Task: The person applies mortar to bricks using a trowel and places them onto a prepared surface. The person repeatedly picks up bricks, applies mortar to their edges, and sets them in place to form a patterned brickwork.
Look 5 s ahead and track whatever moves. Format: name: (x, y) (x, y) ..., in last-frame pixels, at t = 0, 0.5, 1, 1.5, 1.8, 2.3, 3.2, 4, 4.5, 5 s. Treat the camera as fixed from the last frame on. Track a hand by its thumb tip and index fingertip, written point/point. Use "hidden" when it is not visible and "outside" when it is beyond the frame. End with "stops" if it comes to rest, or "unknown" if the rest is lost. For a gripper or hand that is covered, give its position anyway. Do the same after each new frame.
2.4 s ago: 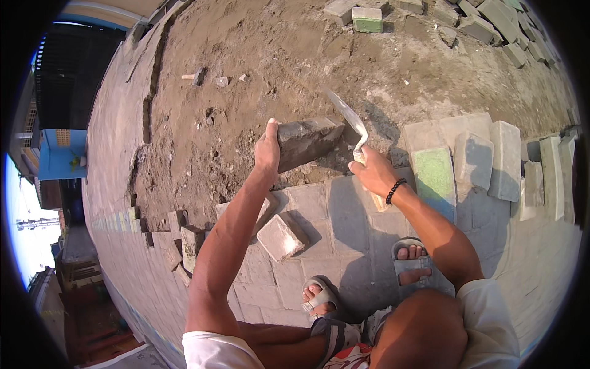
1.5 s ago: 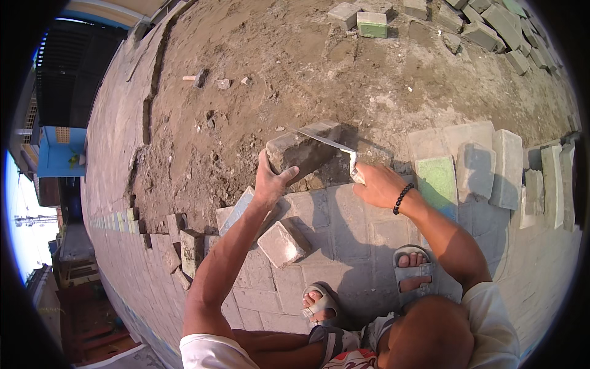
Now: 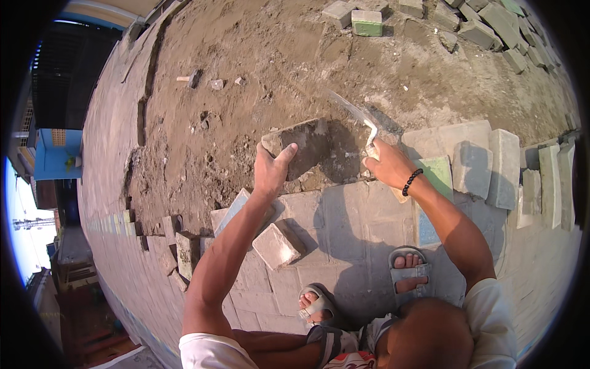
metal trowel with wooden handle: (367, 122) (341, 149) (338, 138) (347, 146) (341, 120) (356, 128) (364, 135) (358, 55) (367, 130) (351, 61)
grey paving brick with faded blue patch: (300, 147) (306, 131) (307, 122) (306, 124) (304, 122) (309, 119) (322, 110) (320, 115) (322, 111) (327, 112)
left hand: (294, 147)/(277, 141) (276, 113)/(277, 115) (278, 100)/(278, 99) (275, 103)/(274, 102) (279, 97)/(280, 98) (271, 88)/(287, 93) (289, 86)/(310, 89) (288, 86)/(311, 91) (292, 86)/(313, 93) (296, 83)/(316, 89)
right hand: (367, 160)/(374, 150) (333, 178)/(341, 176) (332, 170)/(337, 172) (342, 171)/(348, 173) (336, 166)/(341, 161) (386, 162)/(385, 144) (402, 152)/(398, 134) (395, 89)/(392, 75) (400, 141)/(392, 123) (386, 91)/(386, 75)

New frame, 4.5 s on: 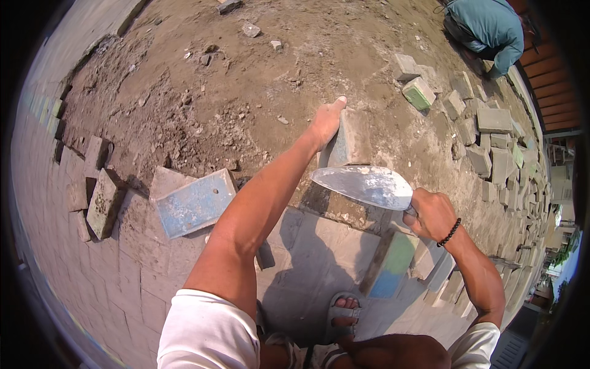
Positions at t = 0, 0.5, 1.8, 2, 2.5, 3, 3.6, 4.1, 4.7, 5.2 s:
metal trowel with wooden handle: (385, 189) (412, 127) (405, 113) (379, 174) (387, 152) (401, 125) (374, 174) (391, 174) (397, 163) (418, 177)
grey paving brick with faded blue patch: (348, 139) (351, 142) (347, 142) (349, 137) (347, 147) (354, 144) (351, 138) (353, 137) (352, 136) (351, 153)
left hand: (342, 97)/(351, 117) (347, 98)/(354, 115) (345, 96)/(352, 115) (342, 98)/(349, 115) (344, 100)/(348, 119) (349, 102)/(358, 118) (343, 99)/(346, 117) (346, 100)/(352, 120) (348, 100)/(352, 120) (347, 135)/(374, 115)
right hand: (407, 216)/(410, 199) (420, 172)/(427, 160) (416, 158)/(422, 145) (406, 196)/(410, 182) (407, 184)/(412, 170) (415, 167)/(421, 156) (400, 198)/(403, 184) (407, 201)/(410, 187) (414, 191)/(418, 180) (404, 221)/(406, 214)

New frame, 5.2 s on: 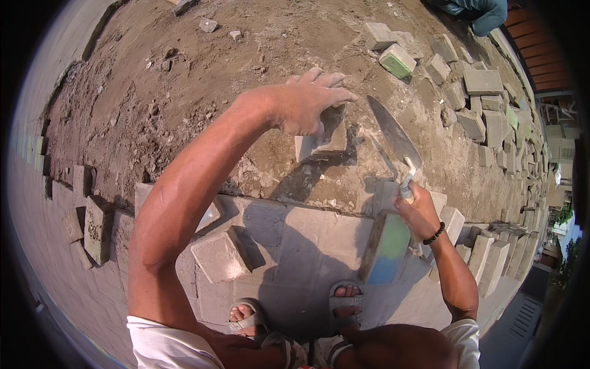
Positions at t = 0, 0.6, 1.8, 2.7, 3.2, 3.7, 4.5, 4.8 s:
metal trowel with wooden handle: (404, 152) (385, 168) (350, 127) (328, 137) (344, 135) (360, 138) (352, 157) (355, 159)
grey paving brick with faded blue patch: (324, 137) (308, 128) (285, 146) (280, 150) (278, 151) (277, 156) (292, 149) (291, 157)
left hand: (317, 119)/(344, 92) (299, 139)/(278, 111) (277, 167)/(253, 145) (278, 168)/(251, 148) (264, 178)/(240, 153) (263, 186)/(239, 160) (282, 172)/(265, 139) (293, 168)/(272, 137)
right hand: (394, 201)/(396, 194) (370, 218)/(370, 209) (343, 165)/(351, 163) (333, 186)/(341, 176) (342, 180)/(350, 172) (354, 175)/(361, 168) (349, 195)/(352, 191) (349, 204)/(356, 196)

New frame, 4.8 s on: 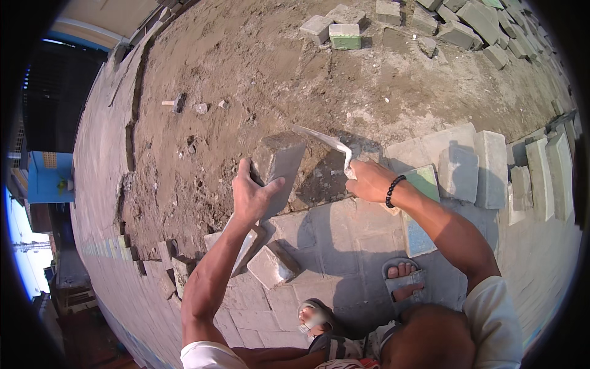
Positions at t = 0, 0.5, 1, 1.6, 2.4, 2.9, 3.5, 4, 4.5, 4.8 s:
metal trowel with wooden handle: (338, 146) (334, 221) (402, 113) (432, 148) (346, 208) (349, 238) (337, 240) (278, 267) (250, 314) (207, 273)
grey paving brick with faded blue patch: (279, 173) (255, 174) (311, 210) (372, 220) (381, 211) stops
dirty green-faced paving brick: (183, 275) (183, 275) (183, 275) (183, 275) (183, 275) (183, 275) (188, 272) (182, 266) (187, 247) (186, 246)
left hand: (282, 180)/(260, 166) (227, 160)/(248, 155) (303, 188)/(295, 182) (378, 225)/(366, 215) (231, 307)/(214, 298) (214, 286)/(194, 285) (204, 297)/(178, 279) (184, 267)/(178, 259) (179, 241)/(173, 235) (179, 242)/(171, 234)
right hand: (352, 186)/(360, 176) (351, 235)/(354, 221) (395, 162)/(398, 155) (421, 198)/(422, 191) (365, 254)/(362, 241) (369, 282)/(368, 267) (359, 281)/(360, 267) (305, 291)/(304, 271) (261, 316)/(265, 305) (216, 284)/(226, 280)

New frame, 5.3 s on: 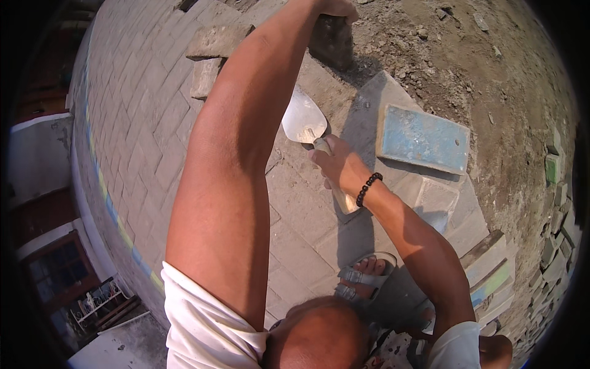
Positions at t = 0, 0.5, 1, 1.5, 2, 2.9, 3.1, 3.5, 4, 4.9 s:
metal trowel with wooden handle: (307, 125) (346, 122) (327, 183) (330, 164) (303, 237) (302, 121) (238, 168) (281, 104) (282, 115) (273, 160)
dirty green-faced paving brick: (333, 42) (333, 41) (332, 42) (331, 42) (332, 44) (337, 63) (326, 58) (335, 60) (329, 44) (332, 42)
left hand: (355, 32)/(344, 12) (355, 33)/(346, 14) (353, 29)/(344, 12) (350, 30)/(342, 13) (349, 31)/(341, 15) (348, 27)/(340, 10) (346, 25)/(339, 8) (350, 24)/(343, 7) (347, 21)/(339, 7) (353, 13)/(343, 2)
right hand: (311, 159)/(319, 158) (339, 162)/(344, 164) (331, 224)/(336, 214) (340, 195)/(338, 200) (336, 260)/(337, 240) (275, 172)/(285, 167) (248, 196)/(257, 188) (270, 146)/(280, 145) (287, 146)/(299, 143) (277, 192)/(289, 189)

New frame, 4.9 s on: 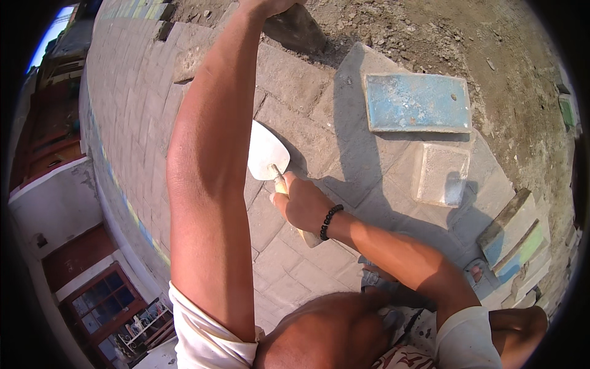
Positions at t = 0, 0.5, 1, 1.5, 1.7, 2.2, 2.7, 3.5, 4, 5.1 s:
metal trowel with wooden handle: (269, 160) (324, 147) (400, 82) (354, 59) (321, 54) (239, 92) (251, 81) (268, 50) (240, 57) (326, 10)
dirty green-faced paving brick: (295, 30) (295, 23) (288, 22) (252, 64) (246, 69) (247, 78) (243, 81) (243, 94) (242, 91) (248, 39)
left hand: outside (295, 22)/outside (284, 11)/outside (219, 51)/(191, 52) (224, 69)/(196, 70) (242, 101)/(205, 97) (247, 101)/(211, 100) (250, 117)/(213, 114) (251, 107)/(213, 106) (260, 44)/(215, 43)
right hand: (278, 190)/(292, 184) (336, 193)/(343, 174) (409, 156)/(416, 132) (370, 132)/(377, 100) (339, 125)/(345, 90) (308, 147)/(299, 113) (318, 118)/(317, 92) (329, 97)/(334, 77) (313, 127)/(311, 93) (376, 88)/(372, 48)

